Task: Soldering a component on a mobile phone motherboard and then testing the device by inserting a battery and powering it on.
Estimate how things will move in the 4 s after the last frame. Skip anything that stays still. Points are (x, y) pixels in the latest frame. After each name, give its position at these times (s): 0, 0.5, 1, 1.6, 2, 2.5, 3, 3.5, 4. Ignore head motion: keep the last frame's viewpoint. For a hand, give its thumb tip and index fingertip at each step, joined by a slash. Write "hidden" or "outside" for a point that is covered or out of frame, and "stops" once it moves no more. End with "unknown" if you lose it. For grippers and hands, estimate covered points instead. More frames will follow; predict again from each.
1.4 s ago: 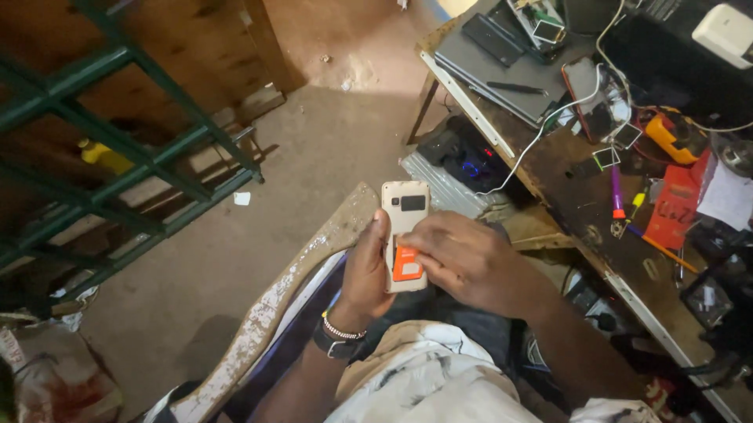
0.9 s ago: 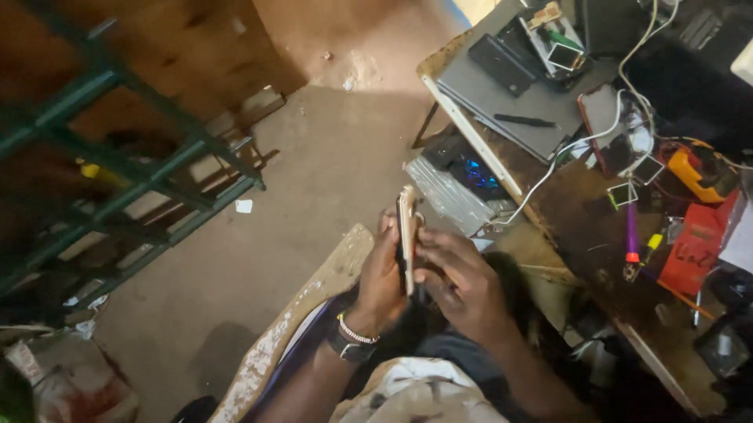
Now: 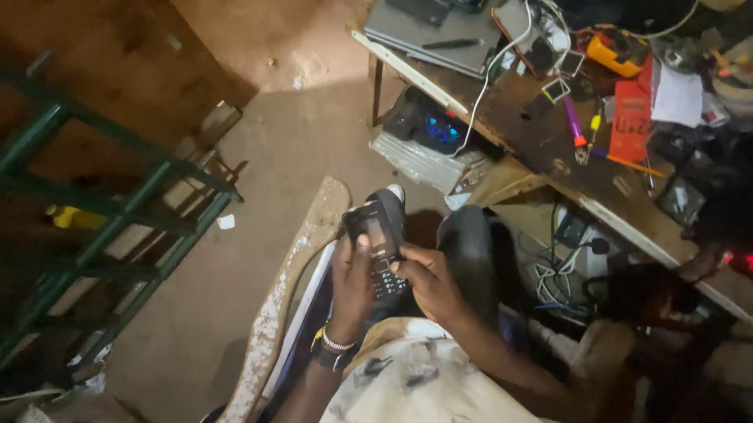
black keypad mobile phone: (376, 249) (349, 254) (269, 228) (277, 237) (315, 232) (374, 213) (413, 172) (378, 151) (321, 180)
left hand: (362, 238)/(379, 226) (313, 262)/(347, 256) (234, 245)/(267, 235) (237, 260)/(277, 241) (277, 248)/(313, 236) (401, 235)/(363, 196) (436, 192)/(409, 159) (392, 172)/(380, 146) (339, 192)/(325, 176)
right hand: (386, 269)/(381, 263) (372, 265)/(364, 258) (294, 238)/(280, 234) (305, 251)/(292, 246) (336, 254)/(322, 241) (397, 264)/(385, 239) (567, 147)/(574, 139) (504, 0)/(500, 1) outside

